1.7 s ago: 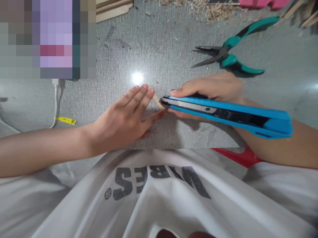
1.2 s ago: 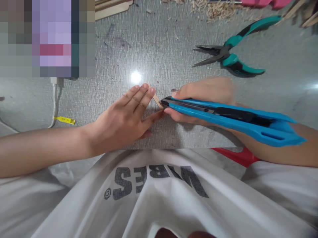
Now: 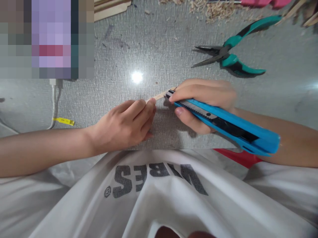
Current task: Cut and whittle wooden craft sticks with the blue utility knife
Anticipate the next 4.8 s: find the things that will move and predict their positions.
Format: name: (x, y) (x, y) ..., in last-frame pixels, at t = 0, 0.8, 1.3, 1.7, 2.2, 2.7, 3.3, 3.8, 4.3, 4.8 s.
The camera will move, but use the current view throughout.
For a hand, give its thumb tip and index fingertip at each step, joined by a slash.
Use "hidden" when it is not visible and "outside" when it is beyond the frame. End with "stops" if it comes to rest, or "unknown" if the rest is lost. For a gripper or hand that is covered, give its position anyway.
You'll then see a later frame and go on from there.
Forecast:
blue utility knife: (219, 122) (213, 125) (210, 124) (210, 125) (210, 126) (207, 127) (210, 126) (208, 117) (185, 95) (193, 95)
wooden craft stick: (161, 95) (160, 97) (160, 98) (160, 98) (159, 98) (160, 98) (159, 98) (154, 101) stops
left hand: (180, 128)/(182, 111) (182, 127)/(182, 109) (182, 126)/(182, 108) (181, 127)/(183, 110) (181, 124)/(182, 107) (180, 125)/(182, 109) (181, 124)/(179, 111) (181, 127)/(177, 118) (179, 127)/(181, 118) (184, 124)/(193, 90)
right hand: (200, 111)/(195, 110) (198, 111)/(196, 112) (196, 111)/(196, 112) (197, 111)/(197, 113) (199, 111)/(196, 112) (199, 111)/(195, 115) (197, 110)/(197, 115) (195, 116)/(188, 112) (232, 106)/(210, 90) (210, 109)/(221, 88)

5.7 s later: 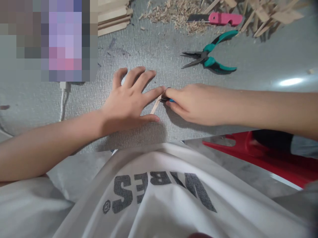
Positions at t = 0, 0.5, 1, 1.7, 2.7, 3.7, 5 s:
blue utility knife: (169, 100) (168, 100) (167, 100) hidden hidden (159, 80) (160, 90)
wooden craft stick: (157, 104) (157, 104) (158, 104) (157, 103) (138, 74) (144, 72) (138, 78)
left hand: (186, 119)/(191, 93) (189, 119)/(191, 93) (187, 116)/(192, 92) (190, 114)/(194, 91) (165, 86)/(164, 101) (168, 84)/(165, 98) (174, 92)/(167, 100)

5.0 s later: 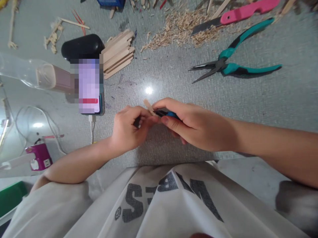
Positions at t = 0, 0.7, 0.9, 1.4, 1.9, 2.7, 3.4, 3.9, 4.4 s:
blue utility knife: (169, 114) (175, 116) (174, 115) (171, 115) (171, 115) (170, 113) (164, 104) (170, 108) (175, 107)
wooden craft stick: (150, 108) (160, 116) (160, 115) (162, 116) (162, 115) (163, 115) (149, 97) (151, 101) (154, 99)
left hand: (183, 114)/(177, 122) (177, 110)/(172, 111) (177, 109)/(172, 112) (181, 109)/(173, 115) (181, 110)/(175, 115) (180, 109)/(177, 113) (185, 116)/(184, 107) (185, 114)/(184, 116) (182, 112)/(185, 118)
right hand: (187, 120)/(177, 118) (195, 120)/(195, 119) (195, 120)/(195, 118) (194, 119)/(195, 118) (196, 120)/(198, 117) (202, 119)/(200, 119) (182, 108)/(192, 114) (185, 112)/(193, 118) (188, 110)/(188, 117)

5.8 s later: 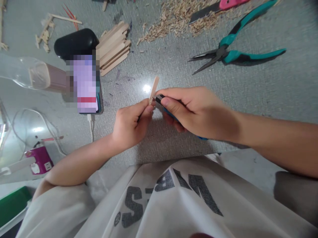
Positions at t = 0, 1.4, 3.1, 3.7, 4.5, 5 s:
blue utility knife: (174, 109) (174, 114) hidden (213, 108) (173, 114) (173, 111)
wooden craft stick: (153, 93) (153, 93) (147, 89) (149, 88) (157, 98) (155, 97)
left hand: (182, 106)/(181, 117) (183, 108)/(181, 121) (168, 104)/(169, 105) (169, 99)/(172, 104) (178, 109)/(182, 112) (177, 108)/(183, 110)

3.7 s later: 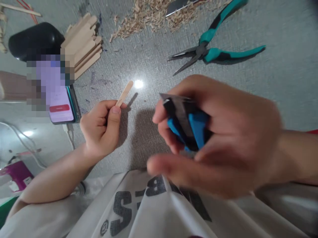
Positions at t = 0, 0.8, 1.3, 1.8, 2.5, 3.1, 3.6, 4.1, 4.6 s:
blue utility knife: (186, 122) (156, 119) (157, 116) (156, 115) (154, 116) (155, 115) (152, 110) (154, 116) (153, 114)
wooden craft stick: (124, 95) (137, 104) (134, 104) (135, 103) (132, 103) (135, 103) (129, 101) (131, 103) (132, 101)
left hand: (147, 106)/(154, 110) (160, 115)/(165, 117) (159, 115)/(166, 114) (159, 114)/(166, 115) (158, 110)/(166, 111) (159, 115)/(164, 122) (156, 111)/(165, 118) (156, 112)/(165, 111) (158, 111)/(167, 114)
right hand: (170, 139)/(179, 123) (170, 117)/(172, 119) (170, 115)/(171, 114) (170, 115)/(171, 111) (169, 114)/(169, 106) (169, 114)/(171, 111) (164, 111)/(164, 96) (165, 119)/(165, 108) (168, 116)/(165, 104)

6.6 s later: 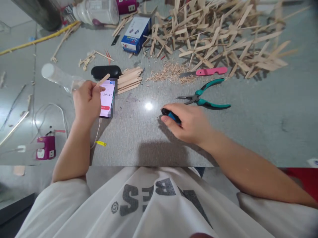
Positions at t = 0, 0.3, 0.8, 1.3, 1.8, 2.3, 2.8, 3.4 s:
blue utility knife: (173, 116) (177, 117) (180, 112) (174, 101) (181, 97) (184, 92) (176, 121) (181, 131)
wooden craft stick: (102, 81) (102, 84) (104, 84) (145, 127) (146, 116) (152, 115) (152, 122) (155, 121)
left hand: (128, 90)/(131, 93) (126, 93)/(130, 95) (127, 93)/(132, 95) (170, 127)/(170, 132) (168, 118)/(166, 122) (181, 120)/(179, 119) (180, 127)/(179, 113) (192, 123)/(183, 114)
right hand: (189, 117)/(187, 113) (193, 117)/(190, 113) (196, 112)/(193, 109) (203, 104)/(192, 102) (206, 98)/(197, 99) (223, 86)/(201, 99) (195, 100)/(192, 116) (189, 113)/(199, 126)

